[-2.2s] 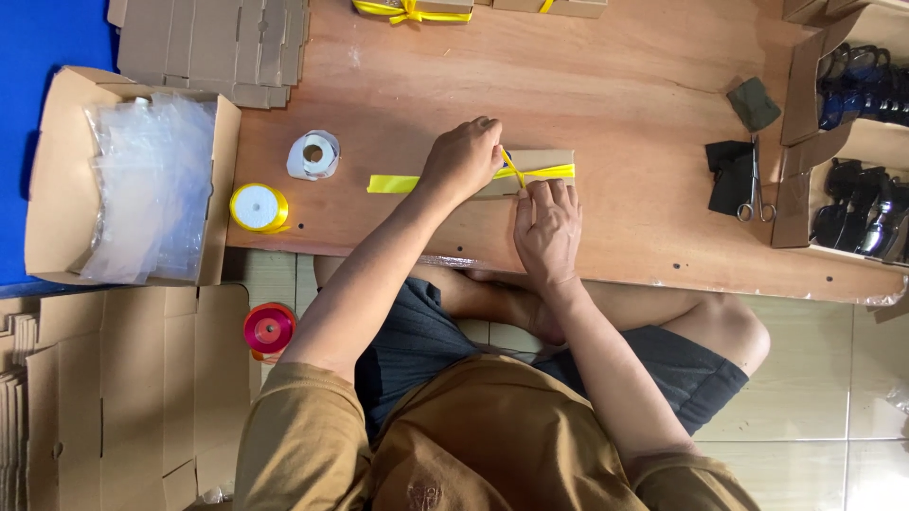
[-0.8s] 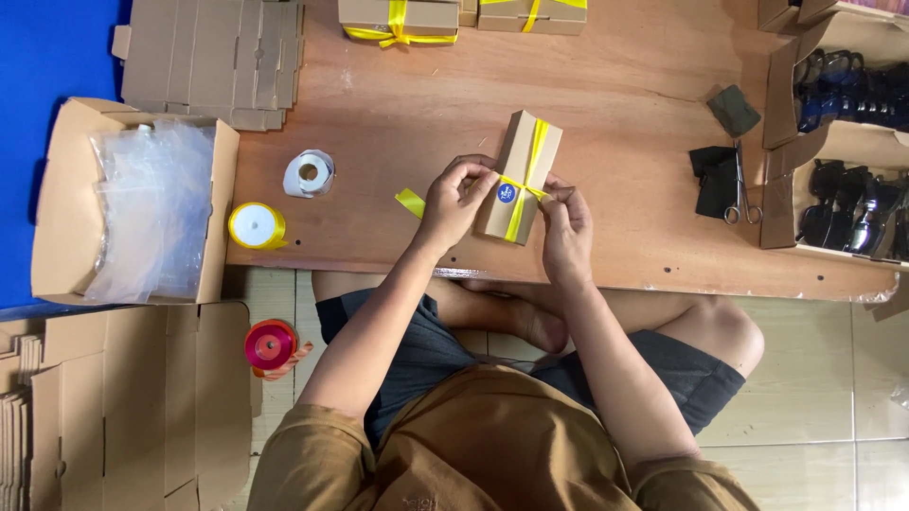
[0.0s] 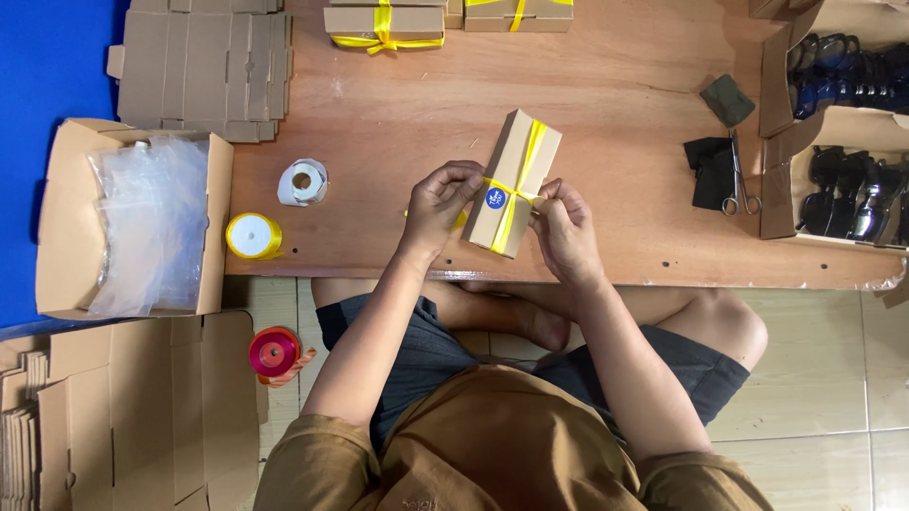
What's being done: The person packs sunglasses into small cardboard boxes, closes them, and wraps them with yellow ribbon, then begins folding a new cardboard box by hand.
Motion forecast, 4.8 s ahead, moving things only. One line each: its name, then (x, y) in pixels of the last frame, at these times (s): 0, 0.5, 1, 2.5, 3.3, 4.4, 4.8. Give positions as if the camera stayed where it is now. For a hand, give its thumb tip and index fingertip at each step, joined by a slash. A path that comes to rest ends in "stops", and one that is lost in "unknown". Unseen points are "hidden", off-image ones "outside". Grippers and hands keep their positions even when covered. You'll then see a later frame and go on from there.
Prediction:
small cardboard box with blue sticker: (513, 183) (517, 184) (524, 185) (523, 187) (506, 205) (520, 187) (527, 185)
strip of yellow ribbon: (514, 194) (521, 195) (521, 196) (532, 198) (508, 216) (522, 201) (520, 194)
left hand: (482, 180)/(482, 179) (480, 180)/(478, 179) (464, 191)/(460, 189) (499, 187)/(507, 191) (498, 215)/(503, 201) (490, 173)/(495, 183) (517, 207)/(505, 159)

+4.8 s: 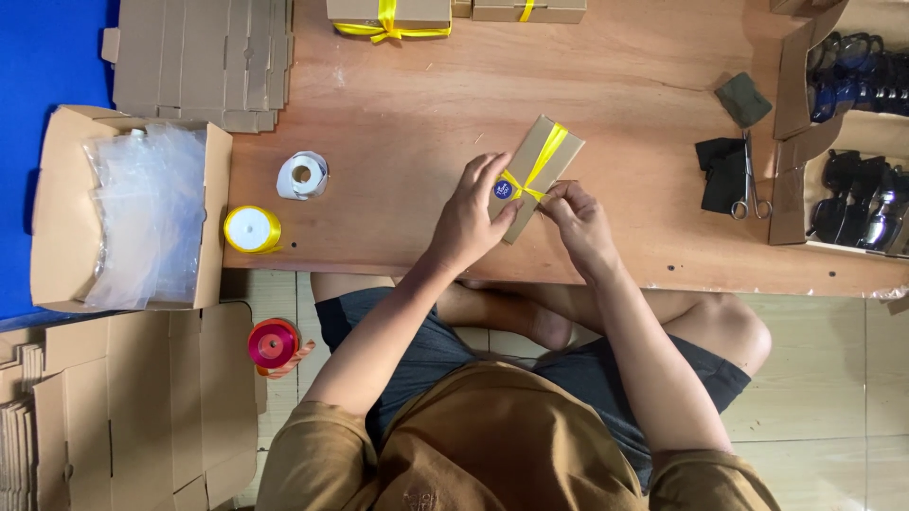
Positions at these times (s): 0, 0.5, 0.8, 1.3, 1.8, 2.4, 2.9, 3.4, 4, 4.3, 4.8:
small cardboard box with blue sticker: (530, 180) (535, 182) (530, 184) (532, 188) (542, 192) (523, 197) (519, 193) (515, 202) (516, 219) (512, 217) (527, 203)
strip of yellow ribbon: (523, 189) (539, 185) (536, 185) (535, 186) (538, 189) (542, 191) (537, 181) (534, 192) (525, 204) (519, 206) (529, 202)
left hand: (519, 203)/(508, 153) (537, 187)/(528, 189) (535, 184)/(525, 185) (531, 182)/(524, 187) (537, 191)/(529, 193) (536, 189)/(540, 194) (531, 188)/(534, 182) (522, 196)/(526, 193) (520, 192)/(517, 191) stops
right hand: (547, 202)/(547, 204) (548, 196)/(546, 197) (548, 200)/(551, 194) (551, 198)/(563, 190) (555, 201)/(567, 189) (546, 201)/(552, 187) (543, 191)/(547, 161) (544, 197)/(548, 173) (523, 212)/(529, 200) (514, 216)/(517, 208) (532, 212)/(541, 203)

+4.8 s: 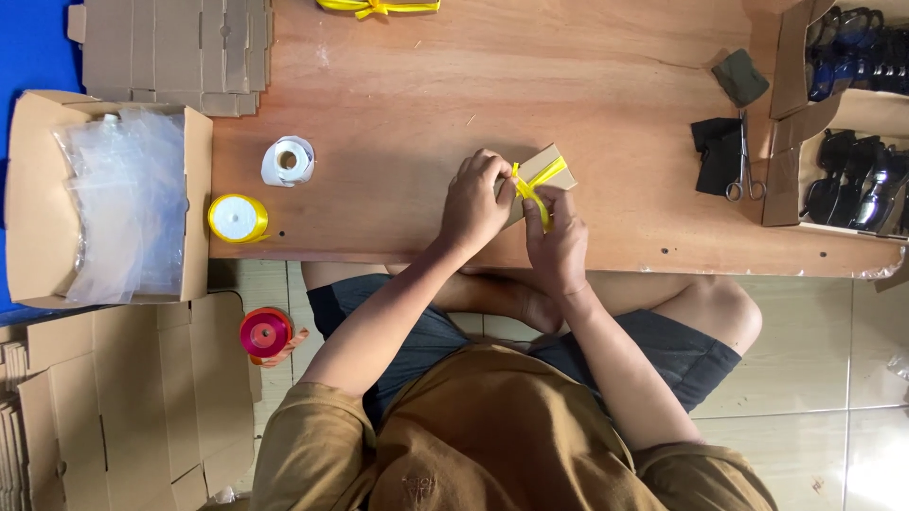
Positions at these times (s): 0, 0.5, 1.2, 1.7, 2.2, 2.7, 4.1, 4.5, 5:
small cardboard box with blue sticker: (523, 190) (525, 190) (515, 198) (513, 201) (505, 205) (499, 204) (501, 197) stops
strip of yellow ribbon: (524, 189) (524, 191) (516, 194) (519, 196) (512, 199) (500, 198) stops
left hand: (512, 182)/(507, 179) (515, 184)/(515, 183) (500, 189)/(508, 187) (501, 196)/(503, 193) (502, 195)/(506, 193) (493, 189)/(492, 186) (483, 195)/(494, 189) stops
right hand: (528, 200)/(537, 190) (522, 209)/(527, 208) (532, 204)/(527, 199) (533, 197)/(527, 203) (526, 203)/(520, 206) (503, 213)/(504, 206) (501, 198)/(507, 192) (499, 197)/(499, 185) (498, 198)/(507, 192)

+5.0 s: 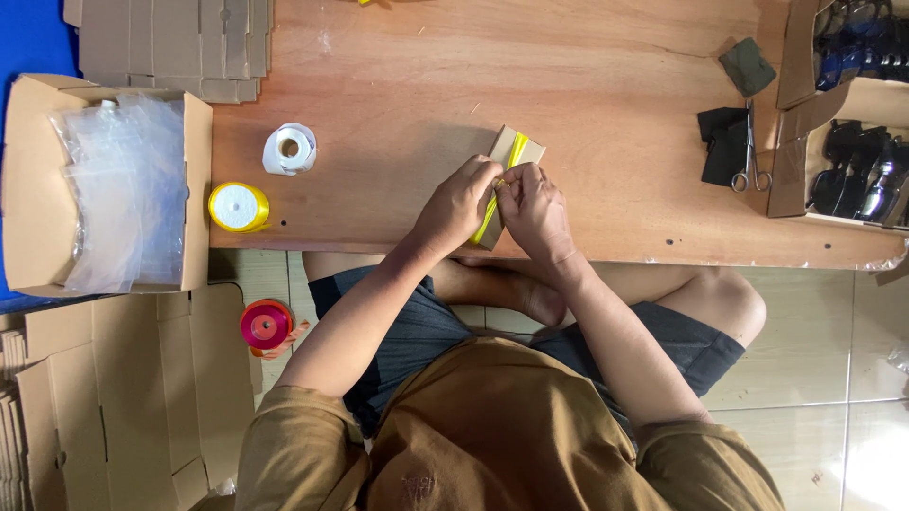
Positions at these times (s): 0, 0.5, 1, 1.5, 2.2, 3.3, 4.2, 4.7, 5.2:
left hand: (488, 183)/(501, 179) (485, 181)/(494, 178) (485, 179)/(497, 180) (484, 179)/(497, 174) (489, 176)/(496, 177) (479, 179)/(484, 182) (488, 191)/(486, 189) (490, 195)/(487, 198) (494, 199)/(498, 206)
right hand: (501, 190)/(509, 184) (511, 179)/(500, 178) (504, 192)/(509, 183) (509, 189)/(506, 181) (519, 179)/(506, 170) (528, 185)/(518, 181) (528, 176)/(530, 197) (529, 178)/(521, 185) (528, 176)/(521, 179)

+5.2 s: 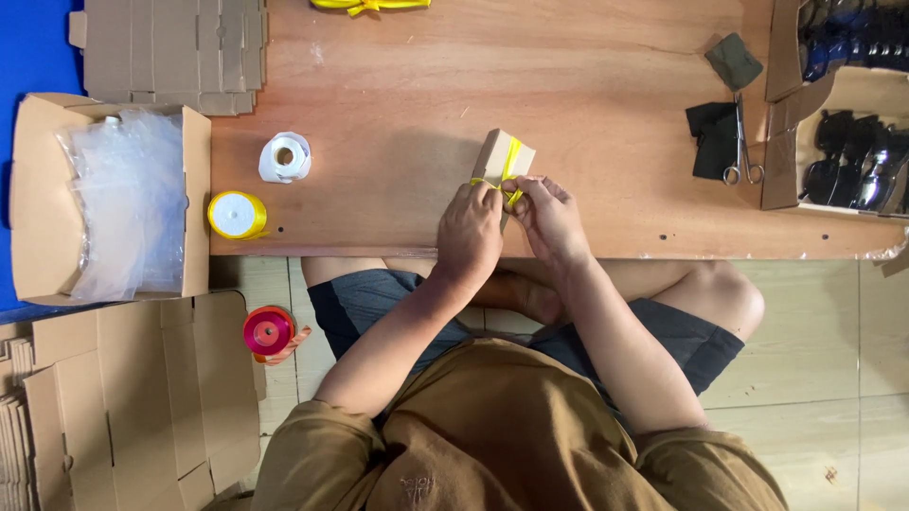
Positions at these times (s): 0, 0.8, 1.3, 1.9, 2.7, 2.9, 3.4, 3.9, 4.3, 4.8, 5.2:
left hand: (491, 203)/(494, 210) (496, 198)/(490, 201) (497, 196)/(490, 192) (484, 194)/(492, 194) (488, 195)/(500, 192) (493, 195)/(499, 193) (496, 197)/(492, 186) stops
right hand: (524, 180)/(517, 183) (506, 191)/(504, 191) (503, 204)/(505, 208) (499, 207)/(506, 190) (501, 201)/(510, 190) (504, 199)/(512, 188) (505, 201)/(515, 184) (503, 201)/(505, 176) (504, 203)/(504, 176) (515, 204)/(504, 181) (520, 202)/(506, 179)

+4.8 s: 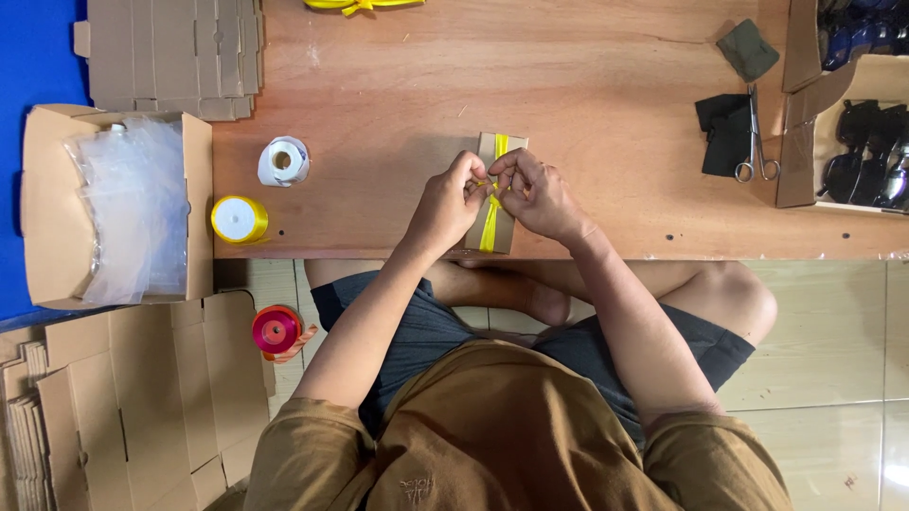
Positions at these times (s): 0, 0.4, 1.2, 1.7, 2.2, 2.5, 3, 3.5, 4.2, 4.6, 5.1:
small cardboard box with blue sticker: (497, 192) (497, 191) (499, 190) (498, 189) (498, 189) (497, 190) (495, 189) (495, 190) (498, 183) (495, 184) (495, 167)
strip of yellow ribbon: (496, 187) (497, 186) (498, 186) (497, 186) (495, 186) (495, 185) (496, 182) (497, 187) (496, 177) (495, 177) (493, 161)
left hand: (490, 191)/(480, 179) (486, 189)/(481, 181) (490, 200)/(486, 177) (487, 192)/(487, 188) (483, 194)/(487, 188) (482, 195)/(482, 189) (493, 188)/(494, 180) (493, 182)/(491, 186) (488, 211)/(474, 200) (481, 175)/(462, 169) (461, 160)/(439, 135)
right hand: (510, 198)/(498, 174) (514, 196)/(500, 172) (520, 197)/(510, 180) (509, 193)/(509, 184) (507, 190)/(508, 188) (508, 190)/(511, 189) (508, 191)/(509, 187) (512, 194)/(511, 186) (507, 218)/(531, 183) (504, 219)/(504, 191) (498, 235)/(520, 174)

